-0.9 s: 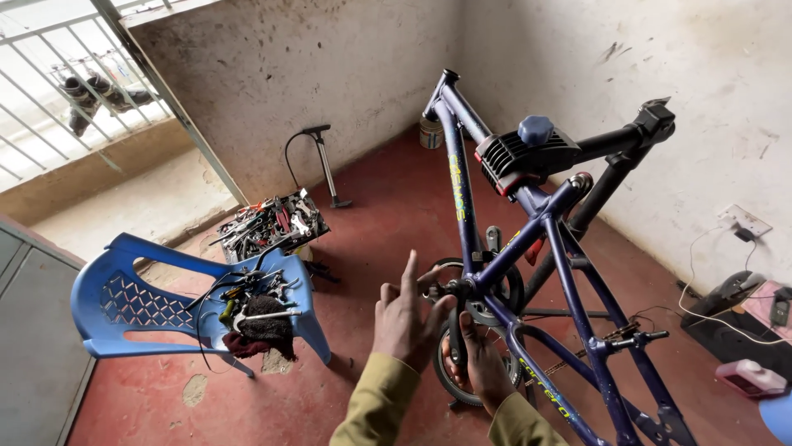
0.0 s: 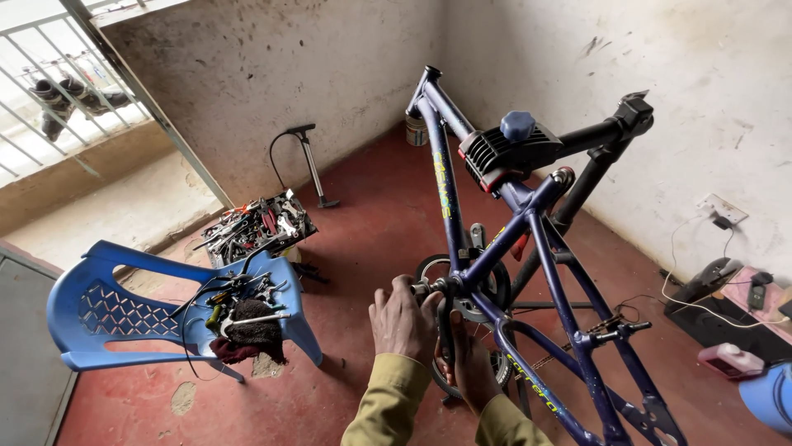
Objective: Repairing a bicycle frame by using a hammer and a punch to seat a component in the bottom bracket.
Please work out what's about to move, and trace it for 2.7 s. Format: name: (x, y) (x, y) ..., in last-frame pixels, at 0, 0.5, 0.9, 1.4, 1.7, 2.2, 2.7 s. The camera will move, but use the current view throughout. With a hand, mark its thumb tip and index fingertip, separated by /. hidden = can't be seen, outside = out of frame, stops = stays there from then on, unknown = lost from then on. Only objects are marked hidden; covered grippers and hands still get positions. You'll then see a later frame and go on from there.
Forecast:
metal crank puller tool with handle: (422, 290) (428, 264) (432, 289) (424, 290) (436, 273) (437, 299) (421, 290)
left hand: (436, 299)/(412, 288) (451, 300)/(426, 251) (442, 300)/(401, 281) (435, 292)/(408, 280) (449, 313)/(399, 247) (442, 317)/(396, 265) (425, 310)/(395, 277)
right hand: (457, 312)/(444, 364) (457, 331)/(450, 344) (457, 312)/(436, 348) (453, 322)/(436, 354) (455, 320)/(438, 334) (454, 320)/(437, 354) (459, 311)/(439, 363)

